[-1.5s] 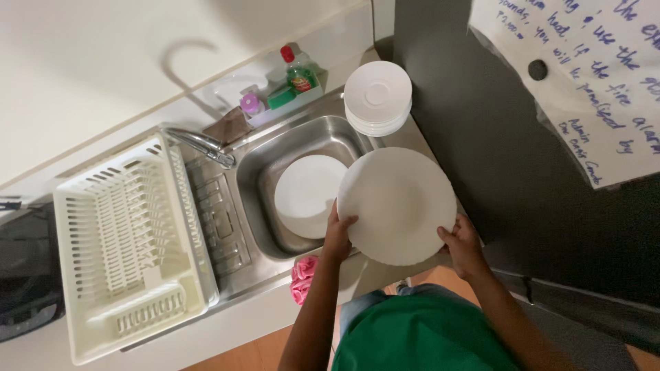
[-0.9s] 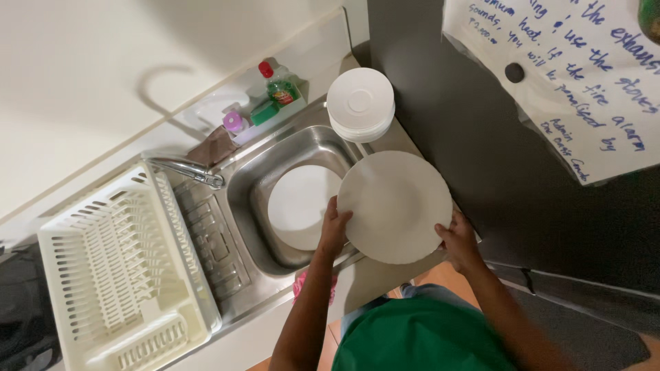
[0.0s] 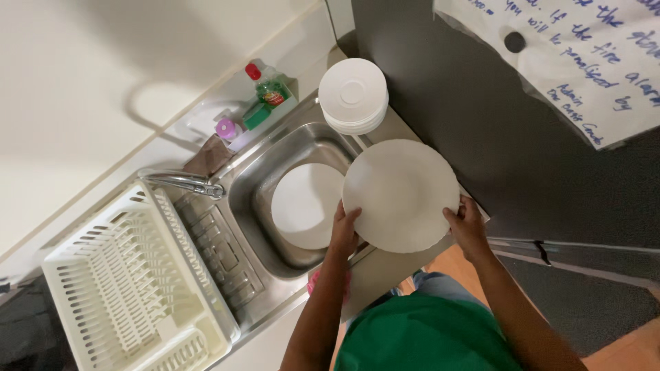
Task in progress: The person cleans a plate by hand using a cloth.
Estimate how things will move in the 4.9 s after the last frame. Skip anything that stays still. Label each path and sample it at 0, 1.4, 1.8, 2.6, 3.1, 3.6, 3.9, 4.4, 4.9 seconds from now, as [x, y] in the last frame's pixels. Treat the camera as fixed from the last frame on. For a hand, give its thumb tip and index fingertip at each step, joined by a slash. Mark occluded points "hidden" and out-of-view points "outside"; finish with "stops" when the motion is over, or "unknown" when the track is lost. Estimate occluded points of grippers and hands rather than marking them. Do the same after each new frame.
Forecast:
smooth white plate: [311, 205] [311, 205] [312, 204] [312, 204] [300, 211] [267, 228] [254, 238] [251, 244] [248, 249]
pink cloth: [315, 282] [315, 282] [315, 282] [315, 282] [315, 282] [315, 282] [321, 297] [325, 296] [335, 295]
left hand: [364, 209]/[357, 192] [309, 213]/[297, 210] [300, 220]/[271, 226] [291, 224]/[277, 228] [281, 226]/[267, 226] [253, 238]/[244, 233] [244, 251]/[236, 246] [243, 253]/[233, 248] [238, 270]/[216, 252]
right hand: [444, 210]/[454, 201] [458, 209]/[468, 203] [474, 224]/[487, 212] [488, 252]/[507, 229] [458, 258]/[462, 241] [334, 288]/[325, 276] [328, 299]/[323, 279] [329, 294]/[330, 267] [329, 261]/[334, 257]

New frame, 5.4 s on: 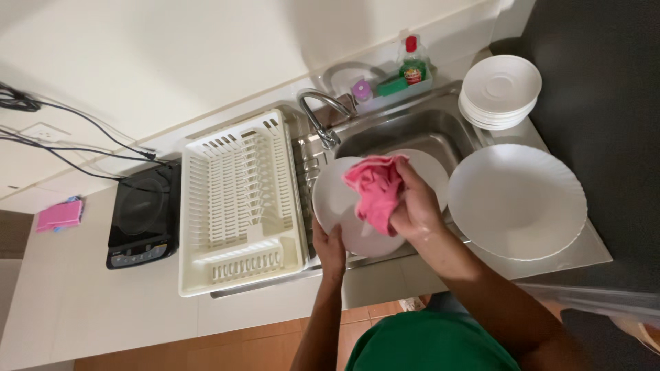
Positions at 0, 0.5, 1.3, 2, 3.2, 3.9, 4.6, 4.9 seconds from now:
smooth white plate: [356, 207] [372, 202] [381, 203] [372, 200] [369, 198] [366, 197] [357, 193] [362, 198]
pink cloth: [376, 192] [347, 217] [341, 193] [328, 182] [326, 201] [356, 159] [345, 211] [370, 163]
left hand: [338, 232]/[323, 213] [343, 230]/[334, 215] [354, 231]/[340, 210] [349, 234]/[333, 212] [355, 237]/[355, 222] [355, 238]/[351, 223] [350, 225]/[350, 216] [350, 238]/[343, 227]
right hand: [397, 160]/[388, 163] [350, 230]/[349, 212] [344, 205]/[339, 194] [332, 192]/[325, 185] [331, 204]/[320, 190] [350, 159]/[353, 149] [346, 217]/[344, 211] [366, 166]/[365, 153]

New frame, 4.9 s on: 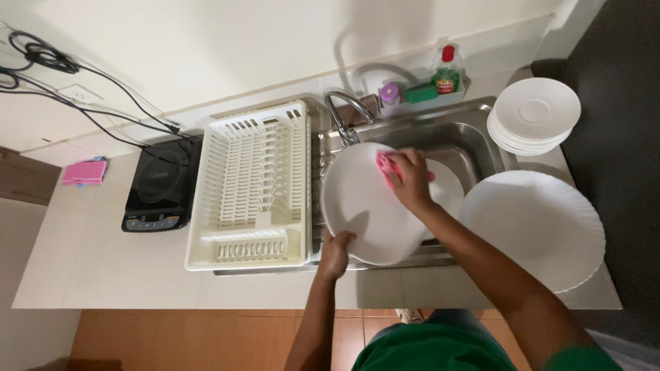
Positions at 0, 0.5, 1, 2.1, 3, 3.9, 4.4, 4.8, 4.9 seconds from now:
smooth white plate: [374, 203] [361, 201] [359, 197] [370, 202] [364, 214] [386, 214] [381, 218] [389, 216] [392, 212]
pink cloth: [389, 169] [387, 195] [377, 216] [360, 234] [421, 204] [350, 211] [370, 176] [372, 160] [338, 201]
left hand: [356, 241]/[352, 229] [321, 216]/[334, 217] [318, 216]/[329, 216] [328, 213]/[348, 210] [320, 225]/[332, 219] [365, 231]/[371, 223] [364, 237]/[372, 232] [373, 243]/[379, 230] [365, 232]/[372, 218]
right hand: [384, 172]/[384, 159] [389, 203]/[383, 192] [379, 225]/[370, 215] [356, 244]/[354, 233] [408, 202]/[412, 194] [361, 222]/[348, 182] [366, 170]/[364, 152] [371, 177]/[376, 171] [349, 214]/[351, 204]

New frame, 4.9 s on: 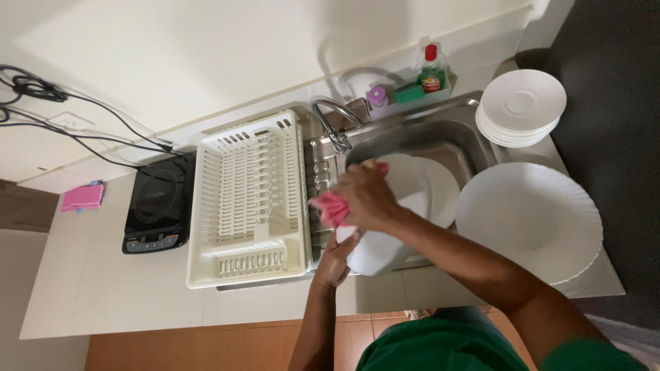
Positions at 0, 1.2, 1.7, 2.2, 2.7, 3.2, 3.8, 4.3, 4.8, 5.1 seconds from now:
smooth white plate: [386, 214] [349, 203] [346, 207] [377, 214] [374, 222] [373, 218] [377, 218] [366, 214] [365, 215] [371, 217]
pink cloth: [332, 207] [348, 230] [366, 228] [346, 212] [361, 178] [395, 156] [338, 195] [358, 232] [375, 226] [385, 182]
left hand: [361, 237]/[367, 222] [316, 219]/[321, 215] [313, 227]/[320, 227] [356, 236]/[364, 238] [363, 243]/[372, 245] [359, 247]/[367, 251] [367, 249]/[370, 233] [348, 233]/[353, 230] [343, 234]/[350, 234] [350, 238]/[356, 234]
right hand: [344, 219]/[345, 210] [360, 252]/[342, 209] [371, 242]/[360, 203] [350, 221]/[331, 192] [351, 193]/[349, 167] [389, 145]/[389, 158] [338, 204]/[345, 195] [359, 254]/[358, 208] [377, 227]/[385, 190] [379, 183]/[388, 159]

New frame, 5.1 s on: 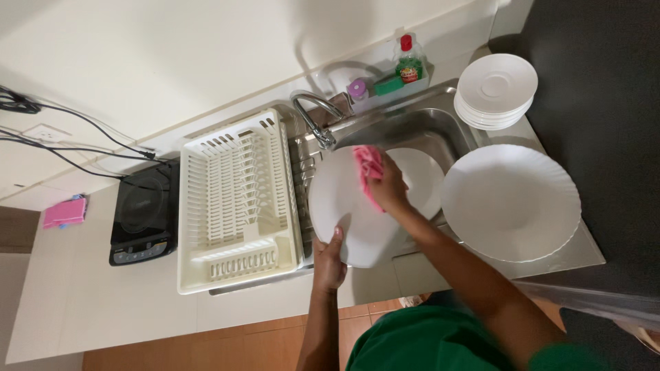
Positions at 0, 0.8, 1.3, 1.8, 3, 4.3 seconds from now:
smooth white plate: [357, 206] [367, 200] [391, 217] [448, 204] [506, 207] [506, 204]
pink cloth: [369, 171] [393, 261] stops
left hand: [338, 228]/[344, 224] [360, 242]/[365, 245] [378, 277]/[401, 247] [382, 202]/[385, 192] [453, 203]/[444, 180] [453, 197]/[443, 175]
right hand: [364, 173]/[370, 149] [402, 229]/[403, 211] [432, 229]/[420, 211] [481, 224]/[476, 202] [543, 239]/[571, 232] [545, 233]/[569, 224]

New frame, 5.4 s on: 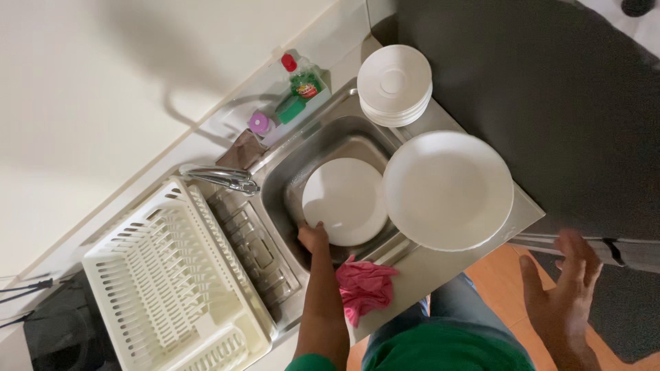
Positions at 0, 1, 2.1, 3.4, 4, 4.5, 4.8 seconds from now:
smooth white plate: [345, 201] [333, 206] [292, 250] [285, 262] [308, 292] [301, 317] [309, 302]
pink cloth: [363, 288] [363, 288] [356, 288] [361, 298] [320, 287] [325, 275] [318, 250]
left hand: [323, 224]/[308, 222] [307, 227]/[295, 225] [288, 244]/[271, 226] [265, 278]/[241, 260] [297, 297]/[285, 287] stops
right hand: [526, 269]/[563, 240] [473, 276]/[486, 246] [362, 277]/[366, 262] [367, 277]/[362, 271] [332, 293]/[311, 290] [341, 274]/[319, 261] [325, 231]/[307, 227]

